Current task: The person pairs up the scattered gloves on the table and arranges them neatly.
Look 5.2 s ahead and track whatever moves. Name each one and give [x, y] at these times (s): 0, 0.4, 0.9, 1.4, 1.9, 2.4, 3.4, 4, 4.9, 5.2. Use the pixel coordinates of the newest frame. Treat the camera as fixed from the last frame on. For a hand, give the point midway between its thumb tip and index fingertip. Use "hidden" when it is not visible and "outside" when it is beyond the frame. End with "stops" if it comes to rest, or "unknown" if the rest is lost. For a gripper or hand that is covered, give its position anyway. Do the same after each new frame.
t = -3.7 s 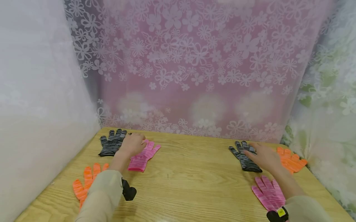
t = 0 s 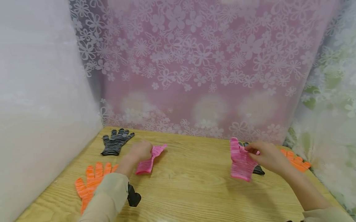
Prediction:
pink knit glove: [151, 158] [154, 160] [157, 160] [153, 161] [151, 162] [144, 165] hidden hidden hidden hidden
pink knit glove: [243, 162] [221, 147] [198, 146] [189, 149] [170, 153] [152, 160] [147, 163] [145, 162] [148, 158] [148, 158]
left hand: [152, 153] [155, 156] [156, 159] [148, 158] [147, 163] [146, 159] [143, 156] [140, 156] [141, 157] [145, 156]
right hand: [248, 152] [227, 138] [205, 136] [194, 139] [175, 143] [160, 148] [156, 155] [153, 168] [151, 175] [150, 176]

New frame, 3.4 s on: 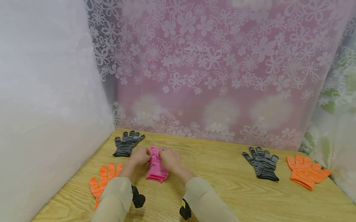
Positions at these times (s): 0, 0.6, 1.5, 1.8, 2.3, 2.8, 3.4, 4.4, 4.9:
right hand: [166, 157] [163, 170] [161, 176] [161, 178] [165, 178] [170, 163] [174, 162] stops

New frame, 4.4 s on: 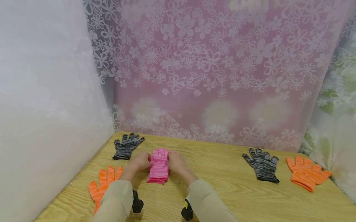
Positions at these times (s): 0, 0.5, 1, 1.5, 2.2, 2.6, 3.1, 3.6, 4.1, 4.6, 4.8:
left hand: [155, 165] [155, 165] [155, 164] [155, 164] [156, 164] [152, 161] [154, 159] [153, 156] [152, 157] [156, 160] [158, 163]
right hand: [173, 161] [174, 163] [163, 178] [162, 178] [159, 180] [160, 180] stops

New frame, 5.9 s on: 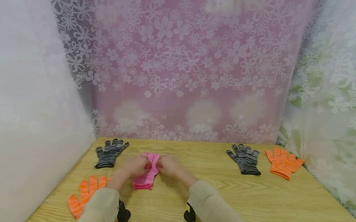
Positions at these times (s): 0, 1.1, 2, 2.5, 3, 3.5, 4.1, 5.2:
left hand: [153, 168] [152, 173] [153, 175] [151, 165] [149, 157] [151, 158] [151, 159] [153, 164]
right hand: [162, 167] [166, 162] [166, 159] [164, 165] [161, 170] stops

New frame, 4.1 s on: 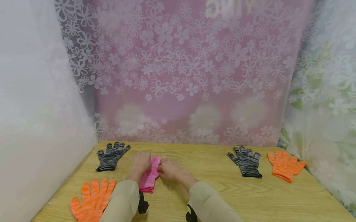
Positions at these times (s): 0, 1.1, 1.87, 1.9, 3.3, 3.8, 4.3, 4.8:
left hand: [152, 161] [153, 166] [155, 167] [154, 167] [155, 167] [155, 167] [155, 167] [145, 161]
right hand: [164, 173] [164, 172] [164, 163] [164, 162] [162, 163] [162, 162] [163, 166] [160, 169]

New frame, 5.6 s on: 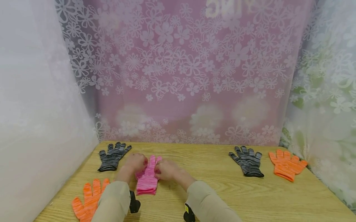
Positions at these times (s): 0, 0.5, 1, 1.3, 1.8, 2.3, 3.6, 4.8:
left hand: [150, 165] [150, 165] [151, 172] [151, 172] [149, 170] [145, 175] [149, 175] [156, 183]
right hand: [160, 174] [160, 172] [155, 186] [157, 192] [155, 189] [154, 193] [168, 172] [172, 165]

